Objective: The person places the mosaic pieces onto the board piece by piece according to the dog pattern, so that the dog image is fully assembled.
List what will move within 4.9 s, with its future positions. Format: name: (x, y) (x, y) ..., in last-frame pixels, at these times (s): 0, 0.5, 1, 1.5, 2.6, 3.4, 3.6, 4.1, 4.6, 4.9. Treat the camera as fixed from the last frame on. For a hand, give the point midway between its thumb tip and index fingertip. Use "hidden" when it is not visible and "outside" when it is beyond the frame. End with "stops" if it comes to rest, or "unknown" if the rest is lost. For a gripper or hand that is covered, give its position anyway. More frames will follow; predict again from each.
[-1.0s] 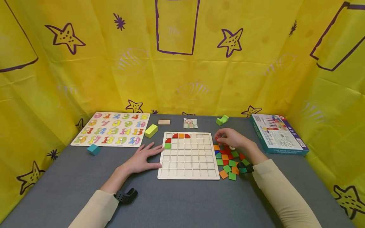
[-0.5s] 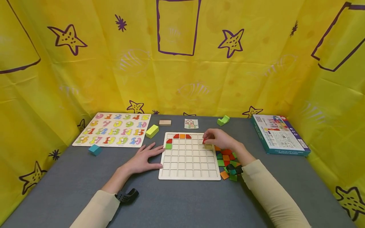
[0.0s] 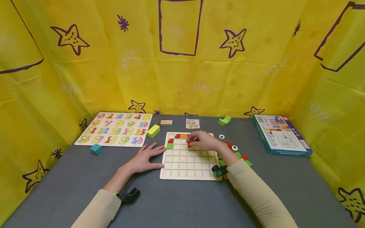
red quarter-circle mosaic piece: (189, 145) (176, 149) (170, 151) stops
right hand: (186, 145) (173, 148) (167, 150) (168, 153) (166, 152) (166, 153) (167, 153) (184, 144) (209, 136) (217, 135)

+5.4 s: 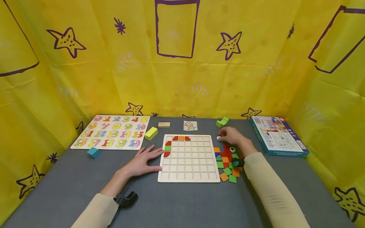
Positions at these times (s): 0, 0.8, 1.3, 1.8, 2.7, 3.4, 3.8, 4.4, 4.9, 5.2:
round white eye piece: (219, 137) (205, 135) (188, 137) (178, 140) (175, 142) stops
right hand: (217, 138) (201, 136) (185, 138) (175, 139) (171, 143) (180, 140) (197, 138) (218, 139) (225, 145) (224, 149)

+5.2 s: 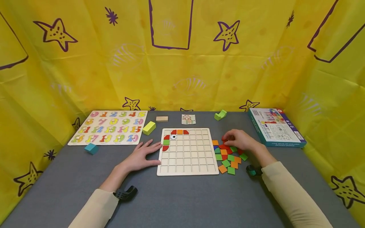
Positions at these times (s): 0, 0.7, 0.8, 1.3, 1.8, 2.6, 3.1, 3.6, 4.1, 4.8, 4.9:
red triangle mosaic piece: (225, 142) (225, 142) (225, 142) (217, 138) (199, 135) (182, 136) stops
right hand: (223, 143) (222, 143) (222, 143) (214, 137) (196, 134) (179, 135) (176, 137) (176, 138) (178, 135) (197, 132) (203, 132)

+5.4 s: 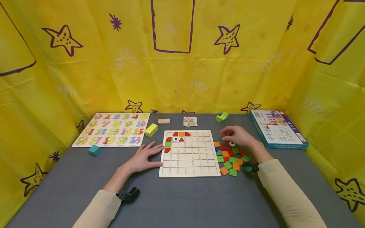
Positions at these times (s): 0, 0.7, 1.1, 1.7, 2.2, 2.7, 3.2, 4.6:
round white eye piece: (232, 144) (232, 143) (231, 143) (227, 139) (214, 137) (200, 136) (192, 136) (187, 138)
right hand: (220, 138) (230, 144) (230, 145) (226, 139) (211, 137) (197, 136) (189, 136) (185, 139)

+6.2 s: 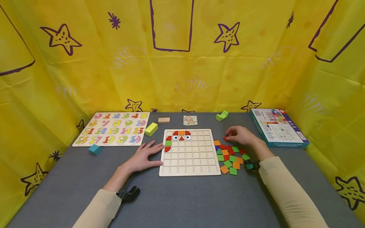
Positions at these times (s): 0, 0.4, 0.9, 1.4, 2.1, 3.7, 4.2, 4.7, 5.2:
red quarter-circle mosaic piece: (226, 139) (226, 138) (223, 136) (208, 136) (193, 139) (187, 143) stops
right hand: (225, 137) (224, 139) (221, 137) (206, 136) (189, 139) (185, 143) (197, 139) (214, 139) (225, 141)

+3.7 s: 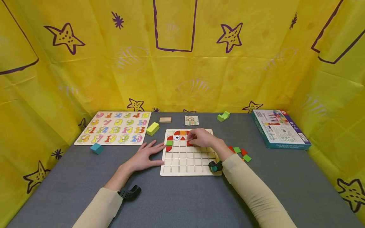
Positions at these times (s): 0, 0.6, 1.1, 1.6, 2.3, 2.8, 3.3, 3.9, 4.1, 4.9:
right hand: (187, 143) (198, 139) (216, 139) (226, 142) (229, 147) (227, 149) (227, 149) (227, 149) stops

